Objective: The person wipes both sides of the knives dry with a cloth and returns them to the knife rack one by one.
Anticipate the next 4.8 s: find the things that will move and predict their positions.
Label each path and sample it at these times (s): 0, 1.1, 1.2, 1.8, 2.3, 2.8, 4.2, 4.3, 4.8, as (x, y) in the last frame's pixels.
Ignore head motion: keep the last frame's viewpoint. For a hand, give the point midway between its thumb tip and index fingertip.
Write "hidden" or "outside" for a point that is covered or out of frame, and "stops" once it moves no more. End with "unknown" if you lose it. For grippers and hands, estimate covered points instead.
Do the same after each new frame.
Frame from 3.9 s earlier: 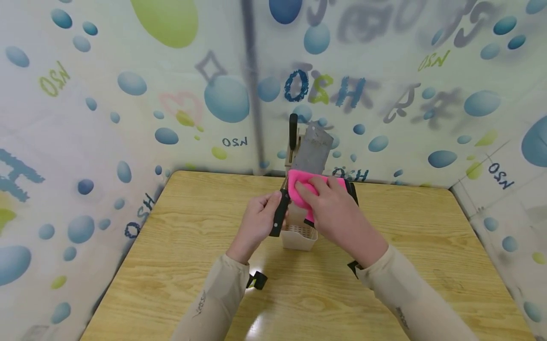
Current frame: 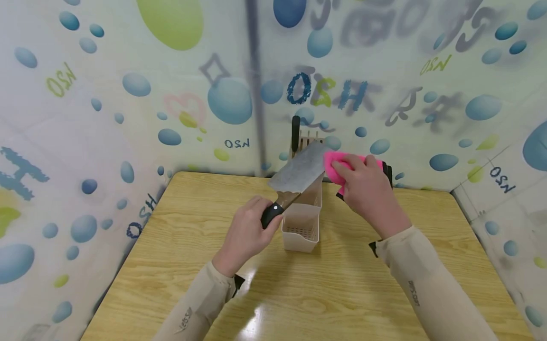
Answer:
pink cloth with black trim: (342, 162) (333, 172) (334, 171) (330, 177) (317, 187) (317, 183) (322, 177) (320, 178) (323, 174)
right hand: (335, 172) (331, 179) (333, 178) (320, 186) (306, 200) (314, 189) (309, 190) (308, 191) (310, 184)

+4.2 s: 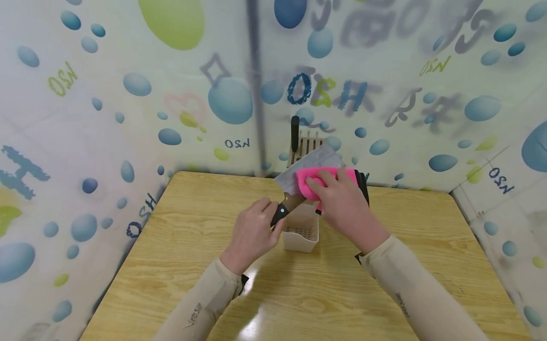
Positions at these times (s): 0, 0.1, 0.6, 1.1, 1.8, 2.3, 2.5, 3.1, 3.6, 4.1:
steel cleaver with black handle: (293, 183) (290, 184) (294, 182) (298, 181) (299, 182) (298, 184) (292, 187) (287, 186) (288, 205) (287, 206)
pink cloth with black trim: (322, 177) (320, 178) (323, 174) (330, 160) (338, 155) (327, 168) (322, 172) (316, 180) (313, 176) (310, 177)
right hand: (309, 190) (308, 191) (310, 184) (322, 169) (331, 162) (313, 179) (307, 184) (306, 197) (300, 191) (295, 191)

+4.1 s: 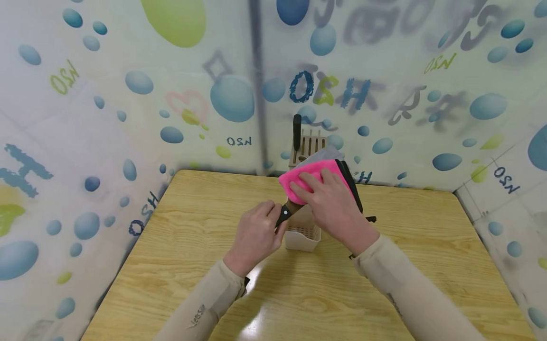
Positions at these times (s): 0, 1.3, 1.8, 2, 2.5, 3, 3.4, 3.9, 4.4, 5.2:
steel cleaver with black handle: (289, 206) (296, 168) (296, 169) (296, 168) (294, 172) (295, 166) (293, 171) (300, 173) (300, 173) (293, 171)
pink cloth with black trim: (312, 176) (318, 183) (317, 184) (319, 181) (329, 175) (321, 181) (325, 177) (338, 164) (346, 156) (329, 171)
right hand: (297, 190) (298, 200) (299, 200) (303, 196) (309, 187) (300, 195) (306, 188) (324, 174) (335, 163) (310, 183)

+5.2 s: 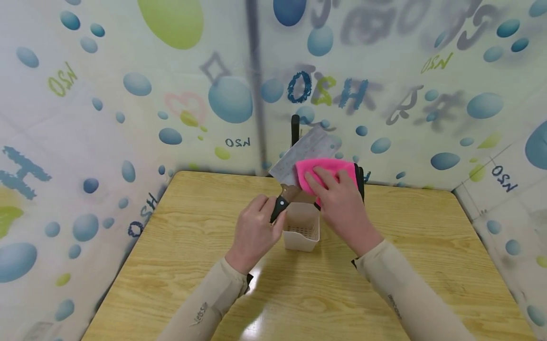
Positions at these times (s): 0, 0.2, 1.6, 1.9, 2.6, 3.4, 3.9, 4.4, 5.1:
steel cleaver with black handle: (291, 171) (289, 171) (304, 179) (306, 178) (293, 180) (289, 159) (294, 174) (300, 175) (301, 178)
pink cloth with black trim: (327, 171) (322, 174) (341, 153) (350, 149) (327, 164) (312, 176) (323, 161) (342, 149) (339, 143)
right hand: (308, 183) (303, 188) (328, 160) (335, 156) (307, 178) (292, 189) (310, 172) (332, 155) (334, 149)

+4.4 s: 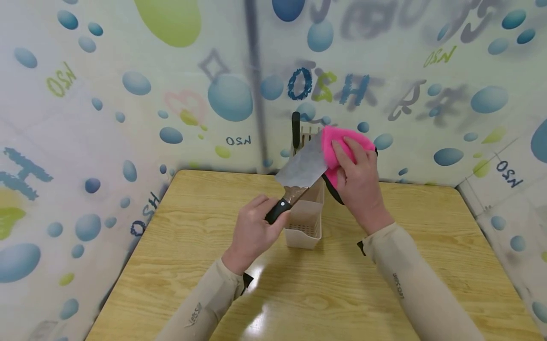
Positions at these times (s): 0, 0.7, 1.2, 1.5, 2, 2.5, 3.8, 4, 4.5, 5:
steel cleaver with black handle: (301, 173) (302, 176) (291, 181) (286, 182) (292, 180) (300, 177) (288, 179) (287, 178) (298, 155) (301, 155)
pink cloth with black trim: (343, 146) (340, 140) (308, 157) (303, 162) (311, 157) (325, 144) (313, 164) (311, 168) stops
left hand: (281, 209) (284, 207) (282, 204) (280, 201) (281, 205) (283, 209) (280, 203) (280, 202) (280, 197) (281, 201)
right hand: (333, 152) (335, 146) (302, 166) (294, 175) (299, 169) (314, 152) (300, 178) (298, 181) (295, 190) (297, 186)

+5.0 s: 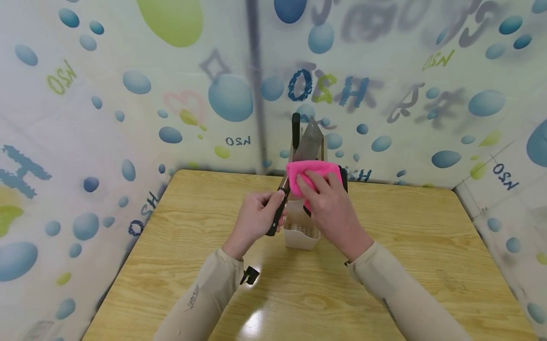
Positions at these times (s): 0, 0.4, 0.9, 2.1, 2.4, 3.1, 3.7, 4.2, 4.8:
steel cleaver with black handle: (301, 155) (295, 183) (307, 152) (298, 183) (301, 180) (303, 179) (293, 175) (292, 166) (300, 174)
pink cloth with black trim: (313, 172) (319, 161) (313, 171) (324, 156) (330, 150) (330, 151) (315, 168) (311, 178) (326, 163)
left hand: (281, 201) (285, 210) (284, 207) (285, 215) (286, 217) (287, 215) (283, 203) (281, 199) (283, 208)
right hand: (298, 186) (304, 175) (293, 187) (306, 169) (313, 162) (317, 159) (301, 180) (297, 190) (317, 172)

